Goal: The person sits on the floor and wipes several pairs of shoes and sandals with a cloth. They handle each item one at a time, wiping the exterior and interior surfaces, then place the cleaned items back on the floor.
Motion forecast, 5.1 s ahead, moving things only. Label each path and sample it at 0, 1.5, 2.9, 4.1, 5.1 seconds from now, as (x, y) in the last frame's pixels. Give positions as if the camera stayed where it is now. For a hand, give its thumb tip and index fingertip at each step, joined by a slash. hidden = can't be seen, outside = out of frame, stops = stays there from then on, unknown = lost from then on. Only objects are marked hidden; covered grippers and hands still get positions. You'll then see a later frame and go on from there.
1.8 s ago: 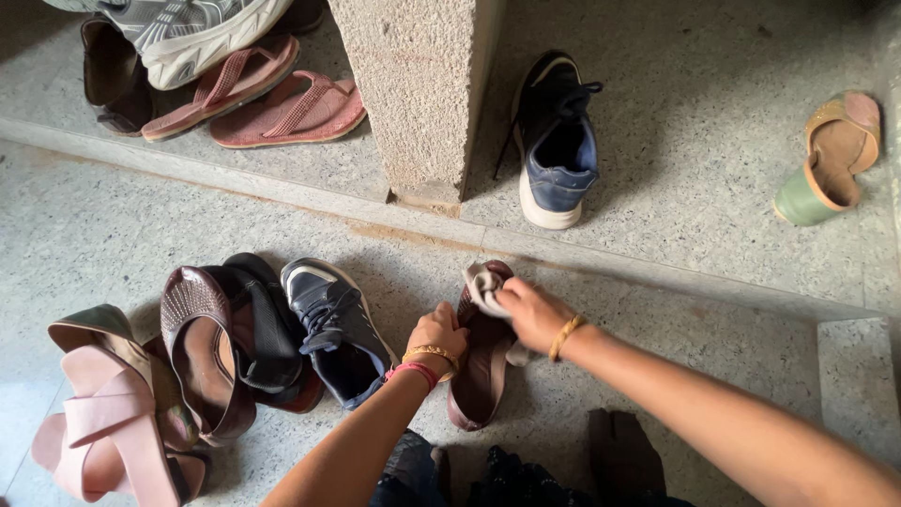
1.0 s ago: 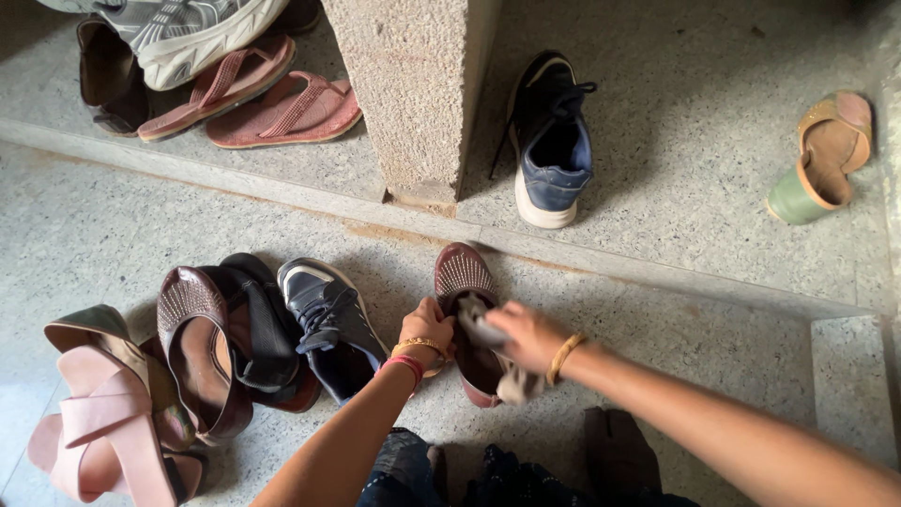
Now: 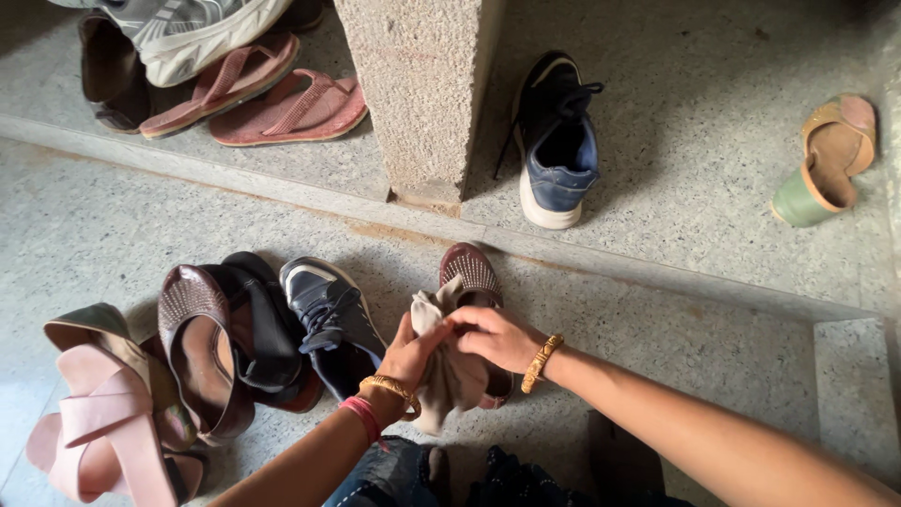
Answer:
beige cloth: (445, 359) (516, 305) (391, 288) (463, 249) (508, 305)
maroon studded flat shoe: (474, 307) (744, 138) (722, 164) stops
maroon studded flat shoe: (203, 352) (203, 352) (203, 352) (355, 315) (481, 340)
left hand: (445, 319)/(441, 306) (526, 291)/(507, 271) (329, 322)/(310, 329) (364, 400)/(359, 379) (500, 349)/(474, 291)
right hand: (456, 340)/(446, 327) (708, 215)/(720, 209) (377, 284)/(383, 259) (463, 228)/(453, 224) (513, 294)/(516, 266)

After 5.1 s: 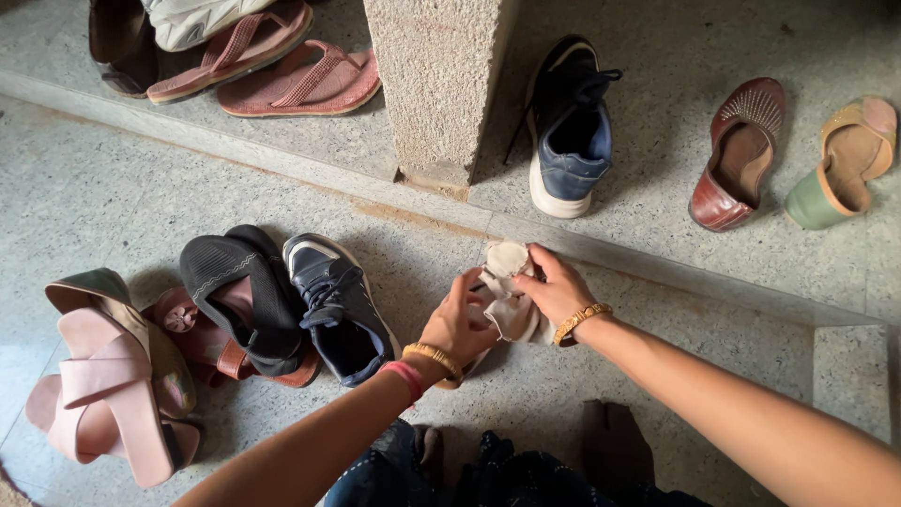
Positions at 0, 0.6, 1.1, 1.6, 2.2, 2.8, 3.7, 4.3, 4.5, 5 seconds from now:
beige cloth: (510, 289) (510, 252) (466, 303) (481, 300) (473, 302) (473, 304) (503, 254) (523, 267) (476, 312) (489, 313)
maroon studded flat shoe: (481, 321) (487, 313) (499, 294) (497, 300) (499, 298) (497, 298) (488, 309) (490, 309) (500, 299) (500, 302)
left hand: (499, 331)/(477, 273) (472, 354)/(467, 309) (471, 382)/(452, 342) (472, 390)/(450, 344) (471, 389)/(448, 352) (469, 388)/(449, 355) stops
right hand: (515, 278)/(520, 250) (533, 270)/(526, 241) (493, 321)/(466, 313) (501, 336)/(475, 312) (501, 329)/(487, 314) (504, 329)/(489, 314) (515, 284)/(509, 264) (536, 303)/(529, 282) (510, 333)/(495, 322) (521, 343)/(499, 325)

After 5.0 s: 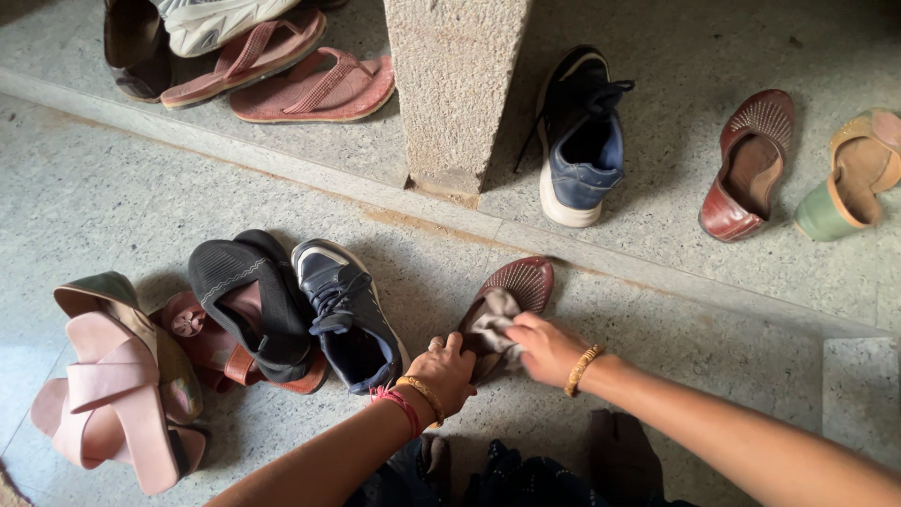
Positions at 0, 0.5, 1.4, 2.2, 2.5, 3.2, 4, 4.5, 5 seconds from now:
beige cloth: (496, 321) (486, 296) (457, 332) (426, 317) (438, 292) (492, 299) (538, 311) (558, 305) (552, 306)
maroon studded flat shoe: (748, 165) (748, 165) (748, 165) (748, 165) (748, 165) (748, 165) (767, 157) (761, 167) (756, 166)
maroon studded flat shoe: (507, 310) (509, 308) (511, 295) (500, 281) (514, 282) (663, 250) (690, 175) (693, 167) (687, 159)
left hand: (474, 396)/(460, 366) (476, 396)/(463, 365) (460, 351)/(440, 309) (424, 351)/(404, 311) (421, 316)/(410, 288) (477, 296)/(471, 278) (525, 306)/(519, 288) (544, 302)/(539, 282) (537, 304)/(532, 283)
right hand: (528, 352)/(506, 334) (512, 327)/(497, 316) (476, 347)/(459, 322) (473, 319)/(470, 311) (473, 308)/(467, 292) (680, 303)/(645, 307) (672, 264)/(707, 207) (685, 247)/(711, 214) (684, 226)/(695, 225)

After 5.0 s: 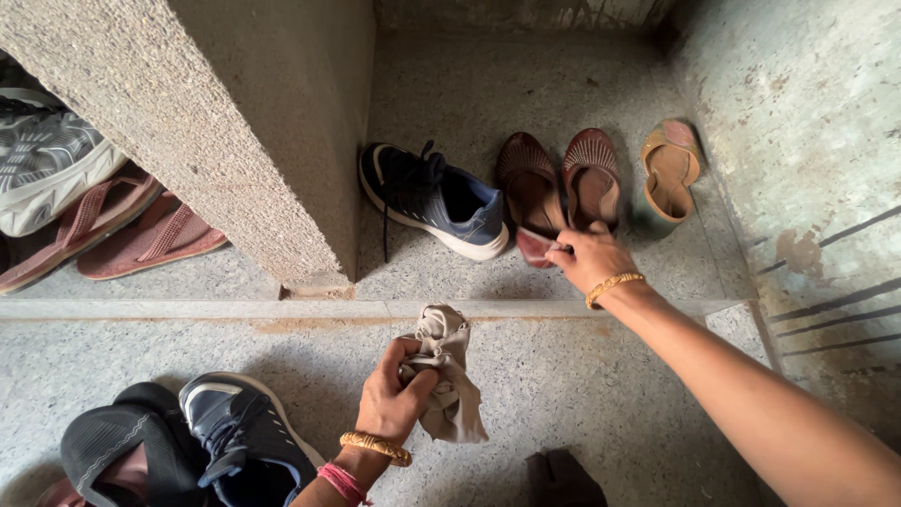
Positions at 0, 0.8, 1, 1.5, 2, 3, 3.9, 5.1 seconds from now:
beige cloth: (446, 372) (423, 370) (415, 372) (373, 394) (365, 386) (470, 318) (560, 206) (570, 251)
maroon studded flat shoe: (591, 186) (579, 124) stops
maroon studded flat shoe: (531, 197) (523, 138) stops
black knit slip-on shoe: (124, 459) (124, 459) (124, 459) (124, 459) (131, 474) (380, 405) (541, 270) (547, 264)
left hand: (429, 376)/(424, 354) (404, 372)/(399, 351) (403, 377)/(395, 353) (362, 399)/(362, 377) (238, 496)/(194, 478) outside (522, 352)/(524, 309) (548, 352)/(525, 303)
right hand: (548, 256)/(559, 250) (534, 225)/(539, 205) (472, 300)/(472, 271) (374, 441)/(340, 353) (350, 399)/(356, 360) (474, 296)/(466, 264) (567, 216)/(559, 177) (579, 266)/(566, 243)

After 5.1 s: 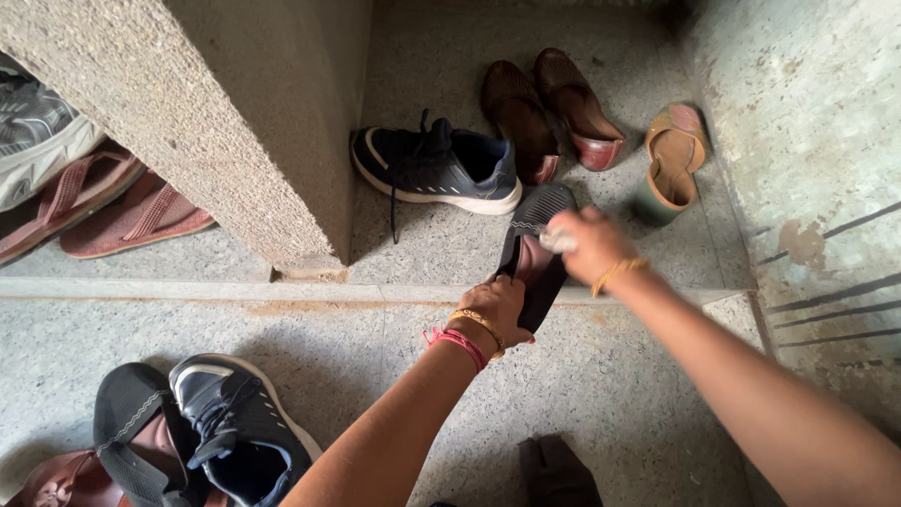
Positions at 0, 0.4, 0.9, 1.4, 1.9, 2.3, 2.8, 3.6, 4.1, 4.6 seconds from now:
beige cloth: (559, 241) (574, 192) (519, 250) (533, 268) (524, 264) (547, 207) (557, 246) (524, 299) (507, 257) (547, 206)
left hand: (533, 343)/(512, 293) (533, 344)/(512, 294) (531, 342)/(510, 295) (528, 342)/(505, 292) (528, 342)/(507, 295) (529, 342)/(509, 297) (529, 336)/(509, 285) (501, 314)/(487, 298) (531, 340)/(504, 286) (531, 345)/(506, 299)
right hand: (568, 256)/(555, 232) (568, 195)/(577, 163) (531, 252)/(519, 228) (546, 280)/(530, 252) (530, 275)/(521, 252) (558, 218)/(546, 191) (567, 255)/(579, 213) (541, 295)/(519, 269) (521, 268)/(507, 248) (559, 216)/(559, 194)

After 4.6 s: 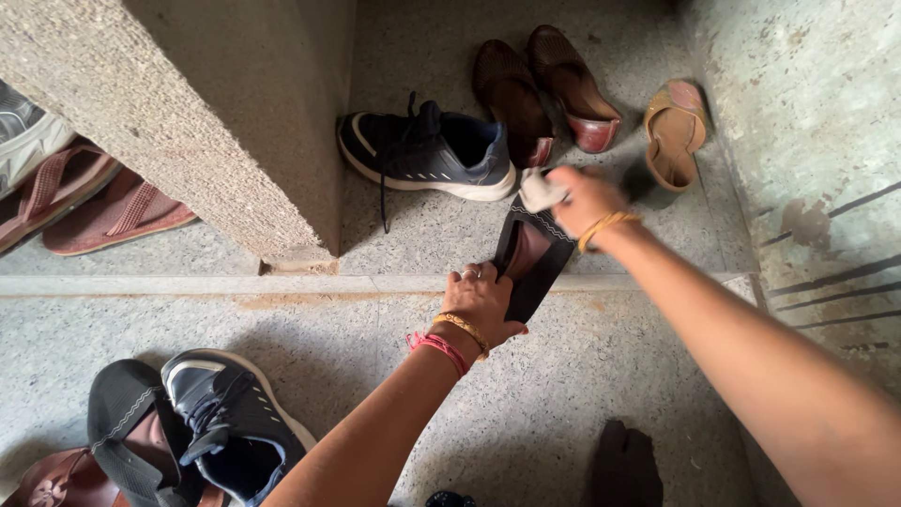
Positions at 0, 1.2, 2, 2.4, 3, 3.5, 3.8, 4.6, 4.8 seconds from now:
beige cloth: (541, 192) (491, 205) (524, 248) (578, 189) (574, 238) (560, 234) (500, 217) (462, 279) (540, 296)
left hand: (527, 334)/(500, 288) (510, 247)/(499, 222) (537, 255)/(520, 232) (542, 312)/(510, 243) (533, 324)/(509, 259) (547, 297)/(507, 233) (502, 239)/(479, 195) (457, 298)/(461, 267) (541, 320)/(537, 274)
right hand: (554, 202)/(553, 179) (550, 265)/(555, 228) (521, 296)/(531, 207) (578, 194)/(589, 142) (571, 242)/(578, 198) (558, 254)/(580, 208) (540, 233)/(538, 196) (532, 263)/(542, 221) (524, 286)/(522, 236)

